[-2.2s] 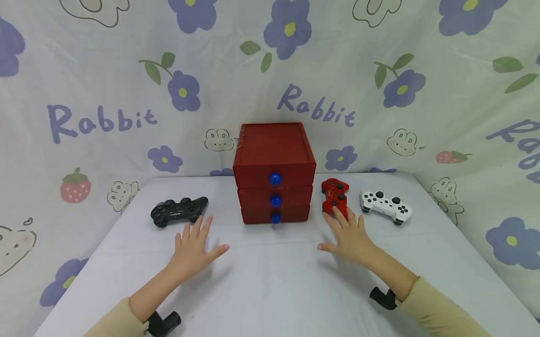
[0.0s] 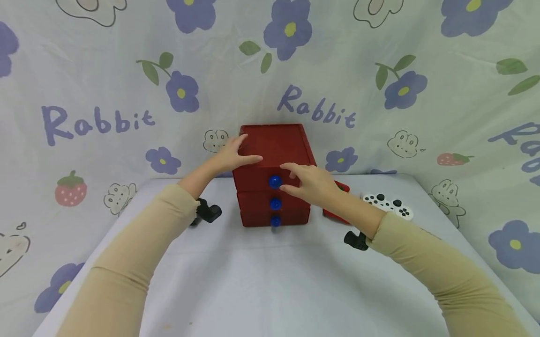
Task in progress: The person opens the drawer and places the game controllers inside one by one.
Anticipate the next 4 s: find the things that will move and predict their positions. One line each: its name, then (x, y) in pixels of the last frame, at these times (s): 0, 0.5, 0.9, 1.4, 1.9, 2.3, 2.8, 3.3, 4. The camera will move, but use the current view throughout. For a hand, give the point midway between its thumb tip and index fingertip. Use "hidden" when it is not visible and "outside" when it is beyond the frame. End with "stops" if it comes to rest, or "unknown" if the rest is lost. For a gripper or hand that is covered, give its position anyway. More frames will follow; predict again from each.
red drawer with blue knob: (273, 178) (273, 178) (273, 178) (273, 178) (272, 179) (273, 185) (274, 193) (275, 200) (277, 207)
right hand: (272, 179) (264, 181) (262, 182) (261, 184) (261, 186) (261, 193) (262, 202) (263, 209) (265, 218)

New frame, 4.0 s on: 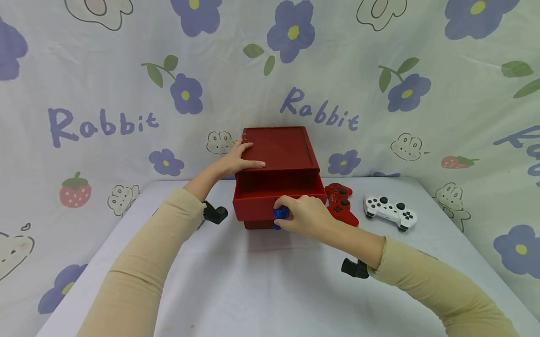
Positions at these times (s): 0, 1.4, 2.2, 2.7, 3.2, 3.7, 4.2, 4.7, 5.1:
red drawer with blue knob: (278, 208) (280, 224) (282, 237) (281, 244) (285, 247) stops
right hand: (267, 219) (268, 237) (270, 252) (268, 260) (289, 250) (321, 203) (334, 176) (337, 179) (333, 194)

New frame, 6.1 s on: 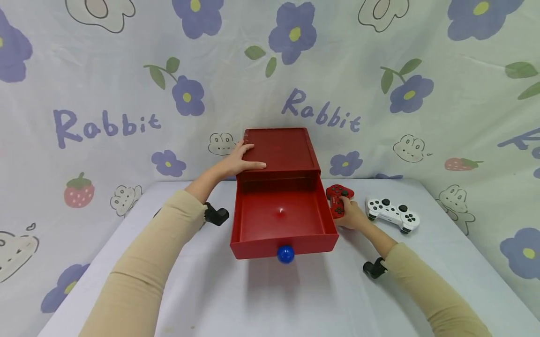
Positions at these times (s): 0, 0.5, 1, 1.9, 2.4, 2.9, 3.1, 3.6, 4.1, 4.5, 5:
red game controller: (339, 202) (338, 202) (342, 198) (350, 179) (353, 171) (356, 161) (355, 159) (345, 159) (332, 161) (312, 169) (295, 182)
right hand: (328, 210) (331, 212) (335, 208) (344, 190) (348, 182) (351, 171) (350, 169) (342, 169) (331, 171) (316, 181) (300, 193)

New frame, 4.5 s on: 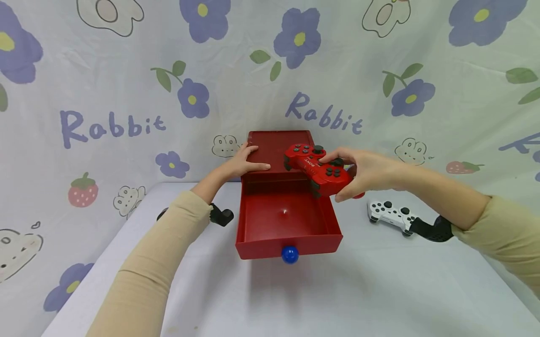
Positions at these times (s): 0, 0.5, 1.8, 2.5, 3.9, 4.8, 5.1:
red game controller: (317, 169) (300, 182) (277, 203) (279, 205) (285, 202) stops
right hand: (320, 182) (304, 194) (282, 218) (286, 218) (306, 239) (278, 268) (278, 264)

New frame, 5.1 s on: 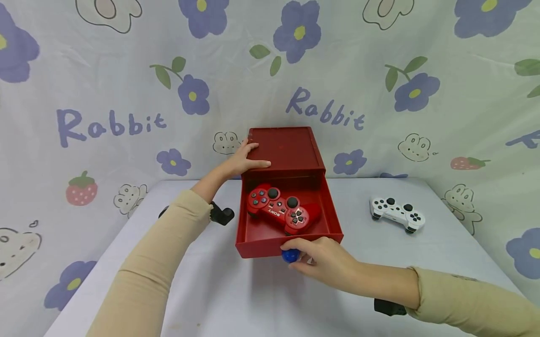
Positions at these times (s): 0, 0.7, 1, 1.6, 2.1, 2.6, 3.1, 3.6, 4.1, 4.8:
red drawer with blue knob: (289, 245) (290, 235) (288, 225) (286, 215) (286, 206) (286, 199) (285, 191) (284, 185) stops
right hand: (277, 263) (280, 249) (278, 238) (274, 226) (274, 216) (275, 207) (273, 197) (272, 190) (273, 190) (281, 213)

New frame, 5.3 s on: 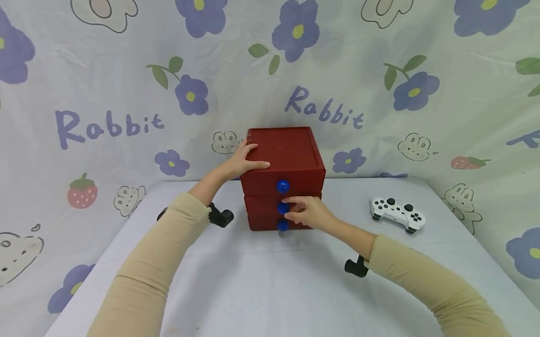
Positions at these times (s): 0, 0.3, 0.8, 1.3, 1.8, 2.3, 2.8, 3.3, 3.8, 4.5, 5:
red drawer with blue knob: (282, 205) (282, 204) (281, 204) (281, 205) (282, 212) (282, 217) (282, 222) (283, 226) (283, 231) (283, 240) (283, 243)
right hand: (274, 211) (272, 212) (268, 210) (269, 213) (269, 220) (269, 226) (269, 232) (269, 237) (269, 241) (269, 251) (268, 255)

